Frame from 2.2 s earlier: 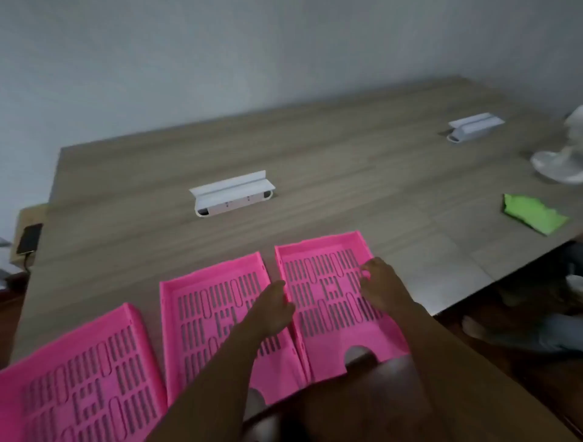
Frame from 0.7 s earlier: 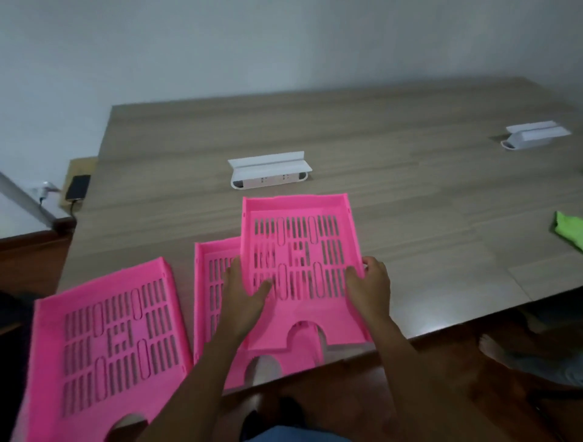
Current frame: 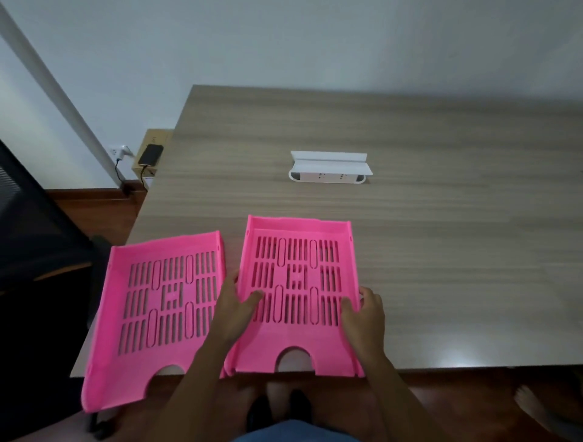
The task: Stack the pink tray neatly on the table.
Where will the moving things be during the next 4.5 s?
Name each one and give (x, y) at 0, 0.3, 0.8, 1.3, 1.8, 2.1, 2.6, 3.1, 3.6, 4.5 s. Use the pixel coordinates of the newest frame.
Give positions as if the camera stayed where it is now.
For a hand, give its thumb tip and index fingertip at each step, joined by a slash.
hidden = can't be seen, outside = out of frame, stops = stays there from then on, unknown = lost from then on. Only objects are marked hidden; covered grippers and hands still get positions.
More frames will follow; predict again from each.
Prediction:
pink plastic letter tray: (296, 290) (299, 290) (301, 286) (294, 288) (296, 287) (300, 286) (301, 280) stops
pink plastic letter tray: (166, 308) (166, 308) (166, 308) (166, 308) (166, 308) (166, 308) (166, 308) (166, 308) (167, 309) (276, 257)
left hand: (265, 287)/(244, 266) (270, 287)/(247, 267) (257, 294)/(251, 273) (255, 301)/(240, 282) (261, 295)/(245, 274) (266, 296)/(247, 276) (256, 289)/(239, 270) (144, 310)/(129, 298) (108, 347)/(105, 338) (214, 281)/(202, 281)
right hand: (349, 296)/(351, 290) (352, 296)/(353, 288) (363, 298)/(355, 292) (355, 296)/(346, 291) (353, 295)/(342, 289) (358, 293)/(347, 286) (345, 271)/(346, 254) (207, 293)/(214, 268) (193, 326)/(203, 301) (334, 256)/(334, 243)

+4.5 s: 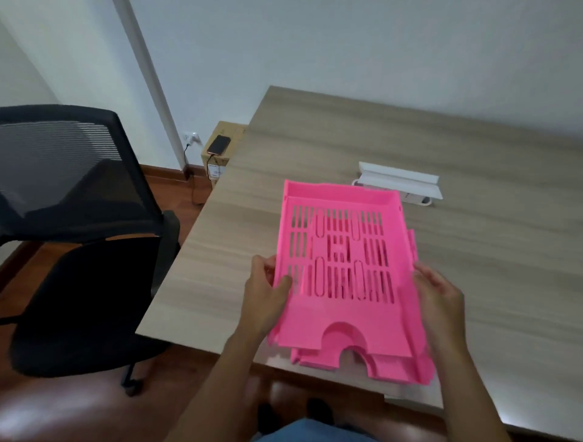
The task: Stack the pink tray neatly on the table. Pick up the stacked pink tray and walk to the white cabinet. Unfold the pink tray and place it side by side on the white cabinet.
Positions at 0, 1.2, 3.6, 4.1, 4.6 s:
pink plastic letter tray: (342, 264) (364, 285) hidden hidden hidden
left hand: (287, 275)/(276, 273) (333, 279)/(338, 277) unknown
right hand: (410, 276)/(410, 263) (418, 295)/(402, 296) unknown

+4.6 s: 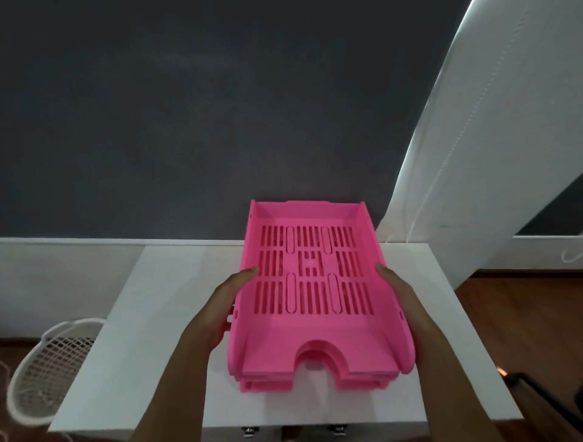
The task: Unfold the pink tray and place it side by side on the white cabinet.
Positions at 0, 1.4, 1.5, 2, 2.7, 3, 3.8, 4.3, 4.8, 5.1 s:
pink plastic letter tray: (315, 365) (307, 291) (307, 291) (307, 291) (307, 291) (307, 291) (282, 281) (156, 302) (171, 319) (175, 316)
pink plastic letter tray: (314, 379) (295, 370) stops
pink plastic letter tray: (312, 281) (434, 317) (431, 318) (420, 309) (425, 301) (432, 297) stops
left hand: (257, 265)/(268, 273) (438, 293)/(406, 277) (438, 295)/(398, 279) (429, 291)/(385, 271) (425, 266)/(395, 238) (374, 246)/(350, 221) (242, 244)/(231, 230) (102, 260)/(93, 257) (124, 287)/(113, 277) (166, 274)/(152, 259)
right hand: (373, 265)/(351, 271) (532, 311)/(518, 290) (524, 312)/(514, 292) (507, 301)/(500, 286) (487, 265)/(482, 251) (429, 250)/(426, 233) (338, 255)/(335, 236) (190, 274)/(212, 252) (201, 291)/(228, 270) (238, 287)/(253, 258)

